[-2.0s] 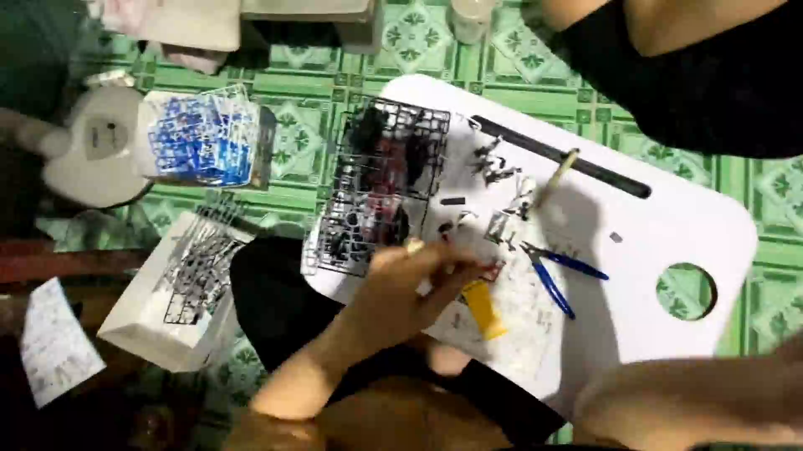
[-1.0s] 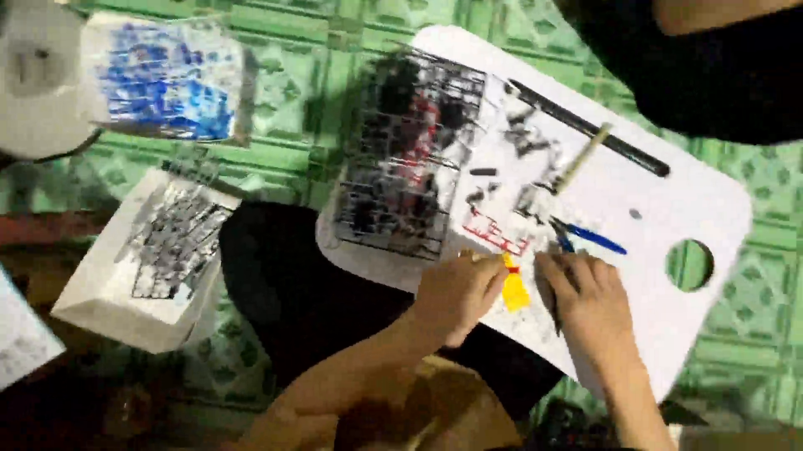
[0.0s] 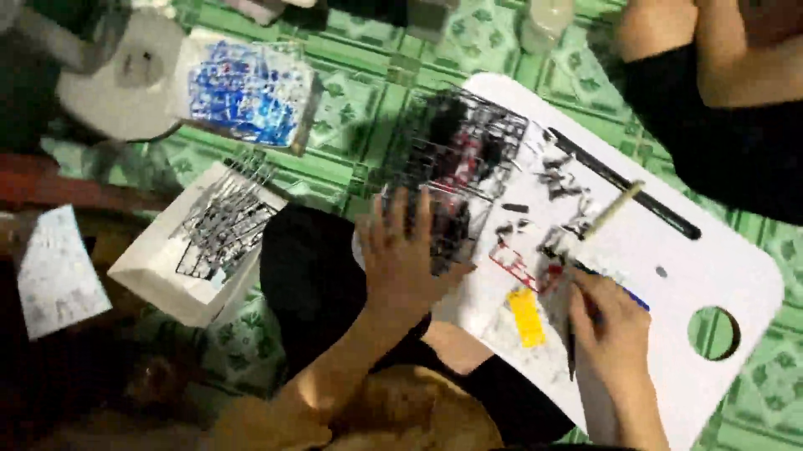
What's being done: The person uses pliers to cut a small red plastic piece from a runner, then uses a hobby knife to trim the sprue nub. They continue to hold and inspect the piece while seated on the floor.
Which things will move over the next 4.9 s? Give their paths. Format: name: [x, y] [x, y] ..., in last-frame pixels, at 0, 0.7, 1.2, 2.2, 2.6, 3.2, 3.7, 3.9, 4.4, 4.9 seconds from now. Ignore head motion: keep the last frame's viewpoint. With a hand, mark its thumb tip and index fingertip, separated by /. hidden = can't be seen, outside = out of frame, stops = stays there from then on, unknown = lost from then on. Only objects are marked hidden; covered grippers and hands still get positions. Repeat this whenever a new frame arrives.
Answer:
blue-handled cutting pliers: [617, 291] [617, 291] [617, 291] [617, 291] [617, 291] [617, 291] [617, 291] [617, 291] [592, 261] outside
long red plastic runner: [462, 160] [444, 173] [497, 168] [492, 256] [403, 243] [347, 210] [353, 214] [368, 226] [556, 285] outside
white lap table: [583, 257] [583, 257] [583, 257] [583, 257] [583, 257] [558, 240] [569, 254] stops
stack of black and grey runners: [452, 175] [425, 173] [390, 169] [470, 197] stops
left hand: [471, 266]/[432, 201] [428, 243]/[389, 186] [437, 239]/[393, 170] [484, 271]/[493, 262] [387, 258]/[396, 250] [339, 213]/[344, 213] [343, 220]/[349, 216] [362, 237]/[372, 231] [531, 295]/[547, 271] [762, 229]/[781, 200]
right hand: [571, 291]/[569, 268] [439, 202]/[461, 205] [498, 193]/[491, 195] [554, 299]/[563, 276] [677, 290]/[723, 271] [700, 302]/[737, 284] [634, 308]/[669, 271] [578, 295]/[603, 251] [583, 288]/[605, 246] [754, 247]/[771, 202]

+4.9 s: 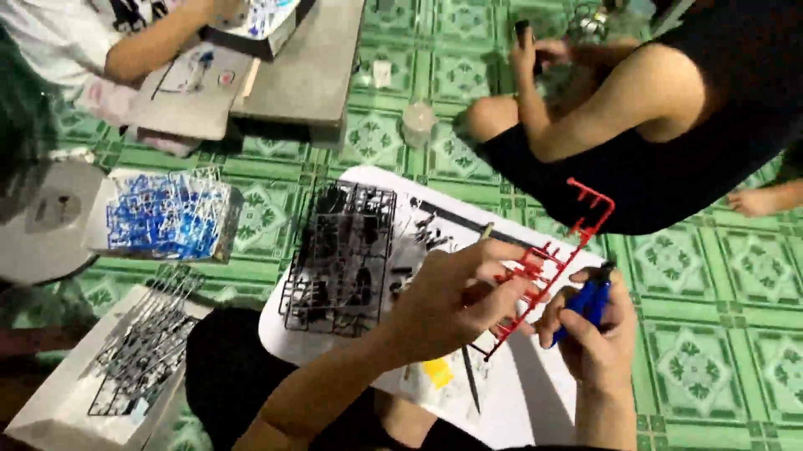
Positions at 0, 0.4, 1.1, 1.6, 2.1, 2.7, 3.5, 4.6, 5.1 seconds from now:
blue-handled cutting pliers: [587, 301] [572, 299] [574, 276] [561, 292] [566, 293] [570, 299] [577, 305] stops
long red plastic runner: [550, 267] [550, 248] [552, 251] [565, 279] [577, 300] [582, 311] [590, 315] [594, 325] [588, 322]
left hand: [518, 283]/[530, 267] [512, 261]/[526, 255] [522, 272]/[523, 265] [539, 292]/[529, 286] [554, 301]/[538, 302] [560, 309]/[552, 303] [566, 316]/[555, 314] [567, 328]/[552, 318] [564, 322]/[549, 314]
right hand: [571, 311]/[578, 279] [579, 316]/[546, 262] [557, 271]/[547, 263] [521, 274]/[530, 258] [532, 278]/[534, 264] [551, 287]/[537, 276] [538, 285]/[530, 277] [531, 290]/[530, 286] [533, 293]/[536, 288]

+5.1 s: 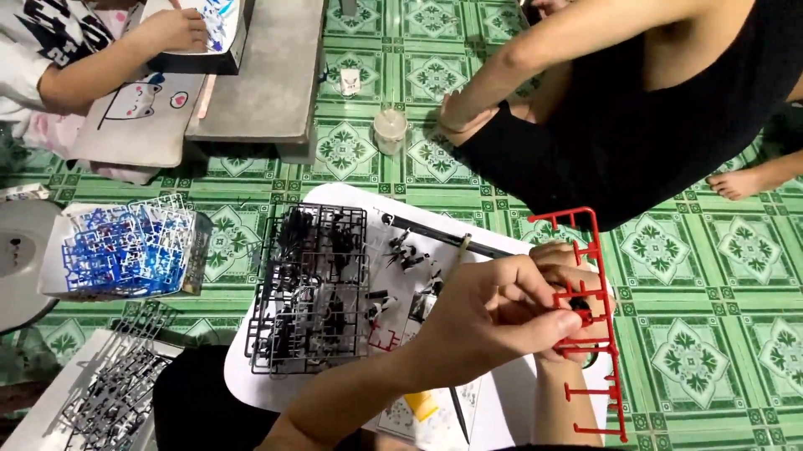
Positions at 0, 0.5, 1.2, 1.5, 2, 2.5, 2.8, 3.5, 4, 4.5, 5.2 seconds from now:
blue-handled cutting pliers: [578, 304] [583, 272] [639, 320] [617, 292] [567, 292] [568, 299] [567, 302] [607, 277] [653, 304] [585, 319] [567, 312]
long red plastic runner: [590, 323] [566, 287] [599, 300] [602, 318] [605, 342] [603, 344] [602, 348] [588, 333] [556, 197] [515, 209] [586, 263]
left hand: [563, 324]/[546, 315] [542, 301]/[545, 288] [545, 308]/[552, 288] [544, 308]/[554, 296] [548, 324]/[555, 310] [550, 333]/[560, 317] [548, 339]/[558, 321] [538, 328]/[549, 305] [502, 240]/[468, 189] [502, 250]/[516, 245] [544, 302]/[557, 272]
right hand: [529, 288]/[532, 281] [571, 262]/[564, 255] [605, 315]/[607, 301] [592, 298]/[571, 278] [538, 282]/[544, 258] [543, 281]/[542, 267] [543, 285]/[540, 271] [584, 268]/[559, 261] [625, 298]/[614, 274] [547, 321]/[529, 298] [544, 298]/[540, 274]

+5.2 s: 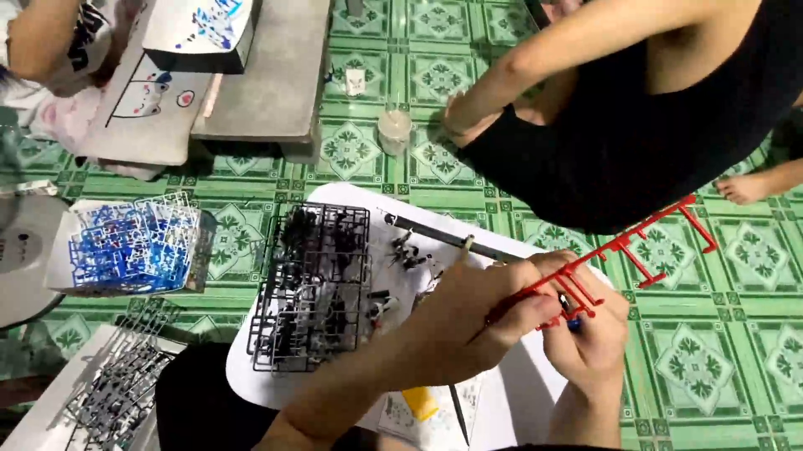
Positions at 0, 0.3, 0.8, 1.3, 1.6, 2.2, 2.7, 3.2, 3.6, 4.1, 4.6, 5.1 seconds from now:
blue-handled cutting pliers: [571, 316] [572, 317] [576, 324] [595, 302] [597, 298] [593, 297] [564, 322] [570, 323] [570, 334] [575, 334] [591, 332] [579, 307]
long red plastic runner: [590, 266] [591, 270] [594, 273] [577, 249] [592, 247] [585, 254] [551, 272] [566, 285] [561, 280] [580, 297] [568, 292] [596, 334]
left hand: [547, 306]/[560, 275] [547, 309]/[564, 266] [548, 313]/[548, 311] [545, 281]/[554, 273] [535, 268]/[555, 295] [520, 276]/[543, 305] [489, 314]/[510, 323] [506, 324]/[539, 315] [496, 319]/[533, 323] [509, 332]/[550, 333] [509, 344]/[526, 319] [516, 335]/[514, 319]
right hand: [547, 300]/[543, 276] [553, 301]/[549, 274] [552, 299]/[551, 277] [559, 297]/[557, 286] [564, 291]/[559, 281] [557, 299]/[552, 296] [533, 328]/[519, 300] [531, 327]/[536, 305] [518, 329]/[535, 298] [529, 339]/[550, 314] [544, 332]/[540, 310] [548, 319]/[534, 301]

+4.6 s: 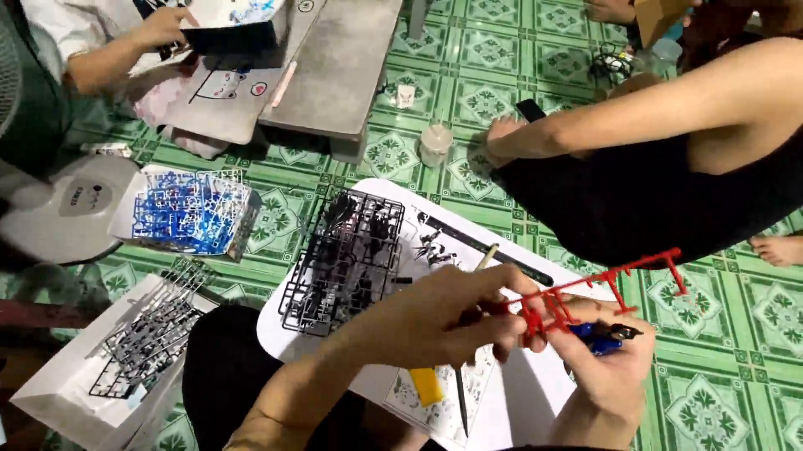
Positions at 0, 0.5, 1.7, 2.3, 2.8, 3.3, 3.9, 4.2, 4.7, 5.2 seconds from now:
blue-handled cutting pliers: [597, 338] [590, 319] [578, 337] [562, 322] [542, 271] [416, 280] [482, 306] [509, 304] [518, 273] [482, 316]
black hobby knife: [460, 397] [460, 397] [460, 397] [460, 397] [460, 397] [460, 397] [460, 397] [460, 397] [460, 397] [513, 382]
long red plastic runner: [580, 294] [601, 327] [587, 360] [580, 351] [541, 241] [433, 251] [374, 238] [347, 250] stops
small red plastic piece: hidden hidden hidden hidden hidden [441, 297] [480, 344] [487, 348] [480, 338] [470, 325]
left hand: [520, 322]/[538, 306] [527, 315]/[527, 304] [531, 341]/[533, 320] [524, 333]/[535, 315] [496, 250]/[508, 238] [407, 263]/[411, 251] [357, 255]/[354, 242] [455, 336]/[457, 325] [471, 365]/[489, 350] [468, 335]/[467, 319]
right hand: [552, 333]/[550, 313] [557, 322]/[546, 305] [518, 338]/[517, 310] [515, 328]/[519, 309] [514, 275]/[516, 262] [449, 310]/[453, 302] [502, 351]/[505, 323] [517, 360]/[535, 312] [509, 335]/[513, 310] [467, 360]/[467, 326]

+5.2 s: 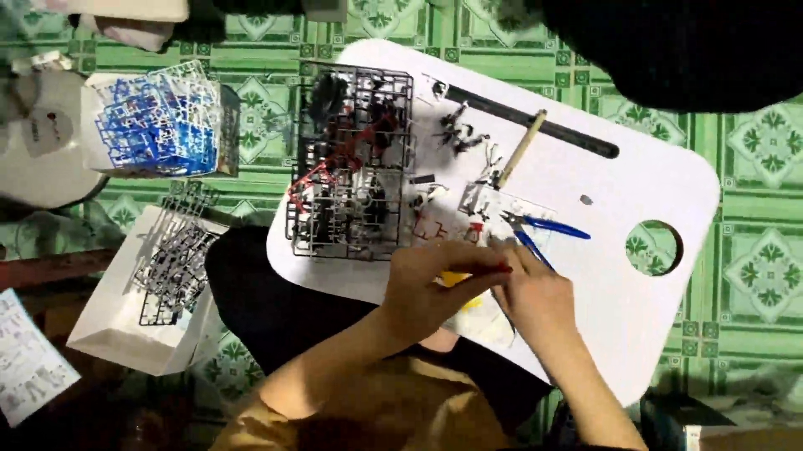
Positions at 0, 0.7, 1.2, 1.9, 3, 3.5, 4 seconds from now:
black hobby knife: [550, 312] [725, 341] [777, 316] [718, 287] [748, 289] [737, 285] [727, 296]
small red plastic piece: [502, 268] [544, 205] [646, 216] hidden [619, 198] [636, 203] [646, 205]
left hand: [499, 277]/[497, 256] [535, 222]/[543, 193] [611, 229]/[613, 201] [603, 227]/[590, 211] [604, 223]/[596, 189] [606, 221]/[606, 193] [613, 223]/[610, 198]
right hand: [494, 284]/[493, 246] [704, 295]/[683, 268] [796, 283]/[732, 276] [719, 248]/[659, 253] [760, 271]/[685, 255] [746, 286]/[671, 241] [748, 269]/[667, 239]

